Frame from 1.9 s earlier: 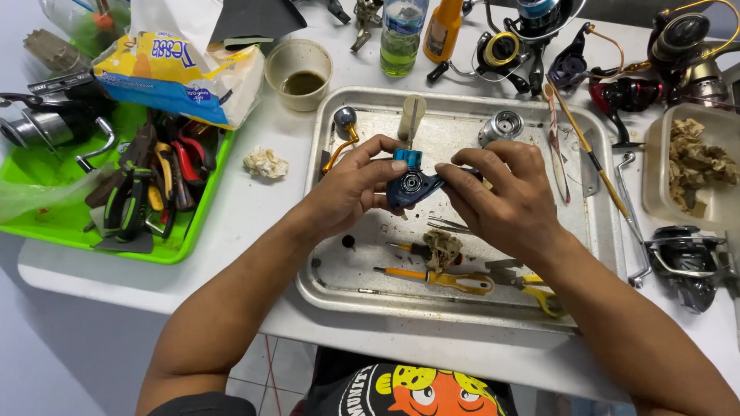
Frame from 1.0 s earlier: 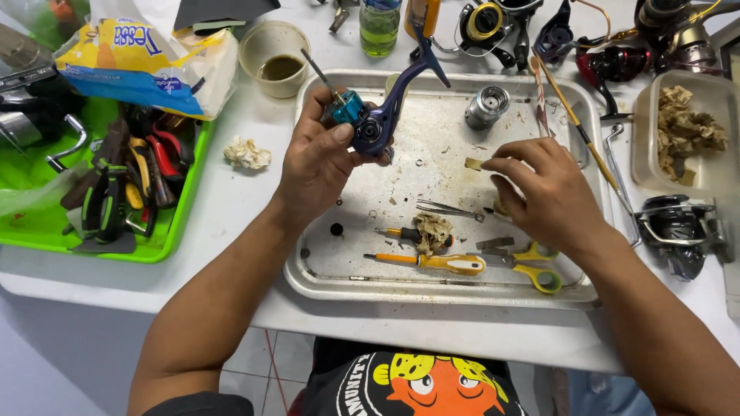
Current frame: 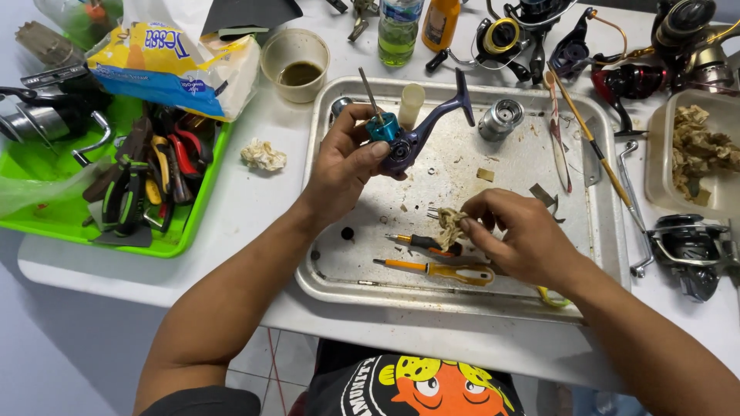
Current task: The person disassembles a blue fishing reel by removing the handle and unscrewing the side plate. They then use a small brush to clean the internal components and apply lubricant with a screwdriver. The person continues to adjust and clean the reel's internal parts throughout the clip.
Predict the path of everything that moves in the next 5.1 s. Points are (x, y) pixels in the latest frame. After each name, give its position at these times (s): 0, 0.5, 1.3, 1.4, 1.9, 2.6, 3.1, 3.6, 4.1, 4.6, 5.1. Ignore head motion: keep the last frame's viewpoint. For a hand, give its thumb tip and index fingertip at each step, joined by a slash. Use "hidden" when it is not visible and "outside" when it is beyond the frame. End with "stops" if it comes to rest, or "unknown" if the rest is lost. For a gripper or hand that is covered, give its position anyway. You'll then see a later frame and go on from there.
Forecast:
blue fishing reel body: (404, 146) (397, 147) (392, 140) (391, 140) (392, 142) (403, 154) (402, 149) (377, 128) (376, 127) (376, 130) (379, 141)
crumpled brown-stained tissue: (451, 228) (511, 161) stops
yellow-orange screwdriver: (439, 270) (439, 270) (439, 270) (439, 270) (425, 277) (425, 276) (430, 270) (521, 190) (579, 200) (526, 239) (494, 230)
left hand: (381, 146)/(383, 115) (377, 146)/(375, 117) (366, 140)/(370, 108) (366, 140)/(370, 108) (366, 142)/(369, 110) (412, 184)/(397, 145) (409, 175)/(396, 138) (361, 137)/(357, 101) (357, 134)/(354, 98) (357, 135)/(358, 100) (366, 143)/(375, 111)
right hand: (467, 229)/(464, 224) (527, 165)/(531, 164) (474, 237)/(470, 236) (451, 267)/(452, 261) (431, 285)/(437, 268) (430, 288)/(436, 272) (431, 278)/(438, 264) (528, 204)/(515, 191) (565, 211)/(552, 185) (520, 258)/(507, 228) (490, 250)/(485, 236)

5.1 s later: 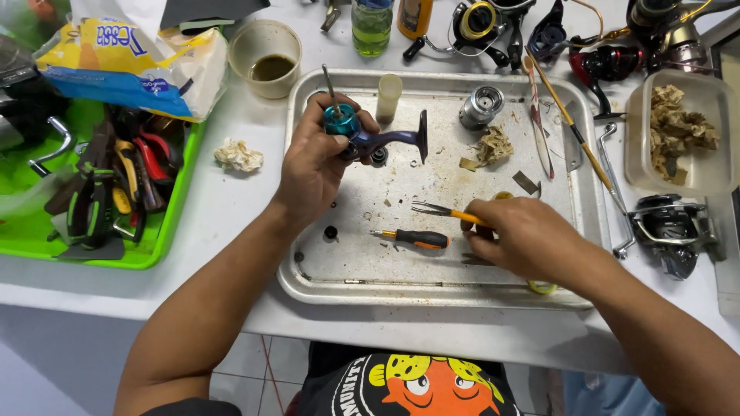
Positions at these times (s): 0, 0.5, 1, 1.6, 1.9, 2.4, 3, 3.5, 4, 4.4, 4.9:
blue fishing reel body: (356, 136) (377, 191) (375, 188) (371, 184) (379, 179) (388, 186) (396, 197) (394, 196) (382, 173) (381, 168) (380, 167)
yellow-orange screwdriver: (479, 221) (491, 163) (469, 172) (465, 165) (471, 171) (473, 201) (468, 210) (470, 210) (527, 175) hidden hidden
left hand: (342, 139)/(351, 104) (413, 199)/(410, 169) (413, 185)/(417, 170) (408, 182)/(413, 173) (418, 176)/(425, 169) (426, 190)/(432, 183) (429, 199)/(433, 199) (429, 198)/(432, 198) (423, 175)/(422, 164) (419, 169)/(411, 164) (420, 167)/(415, 154)
right hand: (475, 242)/(470, 227) (444, 184)/(437, 172) (425, 186)/(419, 178) (458, 176)/(424, 153) (482, 178)/(453, 155) (475, 209)/(443, 182) (477, 219)/(442, 190) (474, 218)/(439, 194) (538, 195)/(507, 165) (543, 212)/(520, 197) (529, 212)/(510, 210)

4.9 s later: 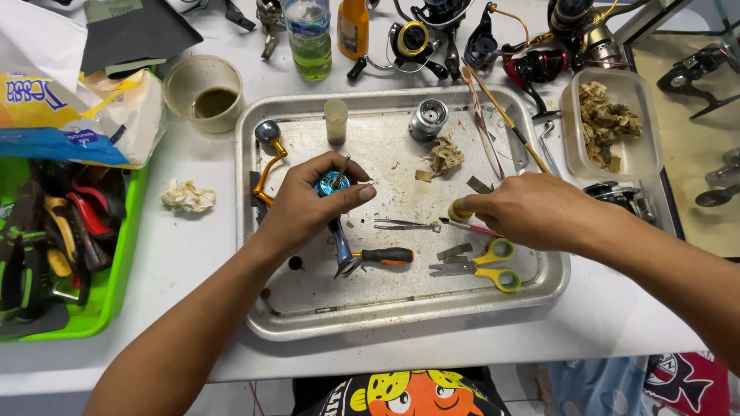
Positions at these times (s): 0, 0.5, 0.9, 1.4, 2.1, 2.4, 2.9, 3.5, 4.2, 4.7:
blue fishing reel body: (333, 193) (334, 193) (333, 192) (352, 210) (357, 221) (357, 218) (367, 229) (367, 229) (363, 224) (361, 220)
yellow-orange screwdriver: hidden hidden hidden (509, 201) hidden hidden hidden hidden (391, 215) (385, 210)
left hand: (372, 189)/(367, 175) (373, 190)/(366, 176) (372, 190)/(365, 178) (391, 225)/(377, 202) (395, 238)/(376, 210) (395, 226)/(371, 204) (399, 238)/(378, 214) (397, 238)/(380, 214) (393, 226)/(370, 205) (392, 220)/(363, 206)
right hand: (484, 217)/(468, 216) (487, 219)/(471, 215) (492, 221)/(476, 218) (516, 213)/(482, 193) (446, 241)/(405, 231) (473, 247)/(404, 227) (439, 242)/(393, 218) (422, 238)/(387, 219) (434, 211)/(437, 215) (423, 209)/(417, 204)

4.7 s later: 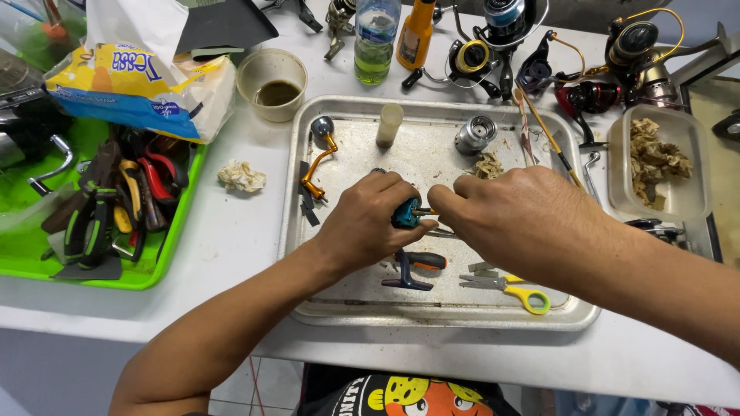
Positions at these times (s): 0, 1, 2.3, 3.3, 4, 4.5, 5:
blue fishing reel body: (406, 220) (404, 219) (405, 219) (372, 176) (356, 160) (373, 182) (375, 184)
yellow-orange screwdriver: (432, 213) (486, 210) (489, 210) (497, 211) (445, 304) (447, 298) (446, 296)
left hand: (436, 224)/(410, 207) (430, 216)/(409, 205) (421, 213)/(408, 205) (408, 182)/(393, 170) (394, 162)/(385, 151) (410, 191)/(405, 177) (409, 197)/(408, 184)
right hand: (470, 217)/(465, 211) (463, 207)/(466, 213) (464, 209)/(462, 214) (490, 225)/(473, 197) (455, 308)/(440, 299) (447, 305)/(448, 298) (444, 303)/(444, 298)

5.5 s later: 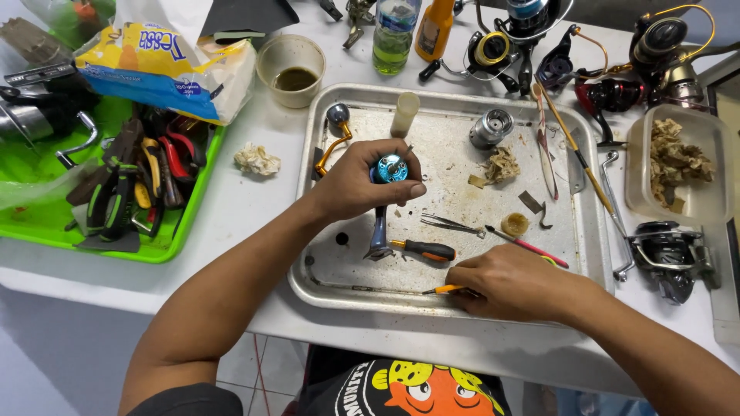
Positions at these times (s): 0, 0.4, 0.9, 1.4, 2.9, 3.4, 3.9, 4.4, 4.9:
blue fishing reel body: (390, 177) (403, 202) (406, 205) (406, 206) (397, 201) (400, 206) stops
yellow-orange screwdriver: (458, 289) (499, 201) (489, 188) (495, 193) hidden hidden hidden (450, 225) hidden
left hand: (421, 192)/(420, 181) (439, 224)/(436, 206) (444, 209)/(443, 198) (442, 211)/(444, 202) (432, 208)/(434, 184) (427, 210)/(439, 192) (422, 217)/(442, 195) (422, 219)/(444, 197) (423, 217)/(444, 186)
right hand: (460, 298)/(460, 290) (467, 219)/(465, 205) (456, 203)/(465, 190) (454, 203)/(471, 197) (493, 229)/(447, 208) (497, 240)/(445, 207) (485, 242)/(453, 211) (483, 244)/(447, 209) (478, 243)/(445, 215)

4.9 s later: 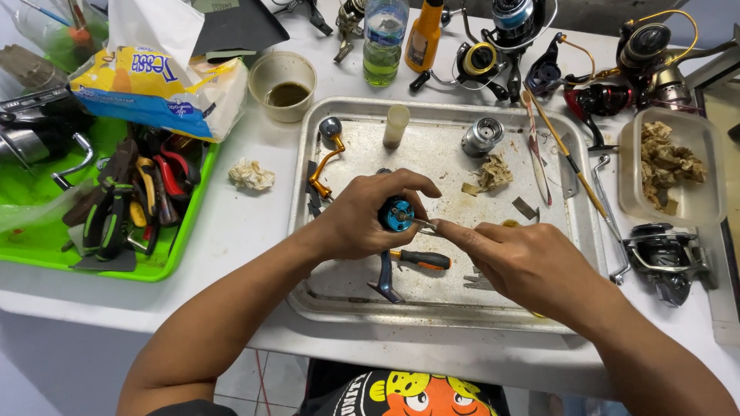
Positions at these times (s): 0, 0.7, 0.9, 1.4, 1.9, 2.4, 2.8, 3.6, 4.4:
blue fishing reel body: (397, 220) (383, 188) (383, 189) (383, 189) (384, 189) (387, 195) (397, 206) (405, 226) (411, 238)
small cap of amber grease: (510, 224) (510, 224) (511, 231) (509, 232) (518, 240) (517, 239) (517, 239) hidden hidden
left hand: (416, 228)/(435, 197) (415, 187)/(408, 156) (415, 189)/(408, 159) (416, 191)/(409, 163) (418, 191)/(410, 169) (421, 198)/(410, 182) (428, 212)/(415, 205) (431, 206)/(414, 206) (414, 195)/(410, 211)
right hand: (472, 252)/(438, 224) (555, 249)/(524, 223) (546, 242)/(509, 231) (547, 242)/(513, 235) (563, 246)/(518, 243) (569, 248)/(536, 234) (563, 248)/(536, 230) (480, 257)/(438, 226) (459, 260)/(464, 258)

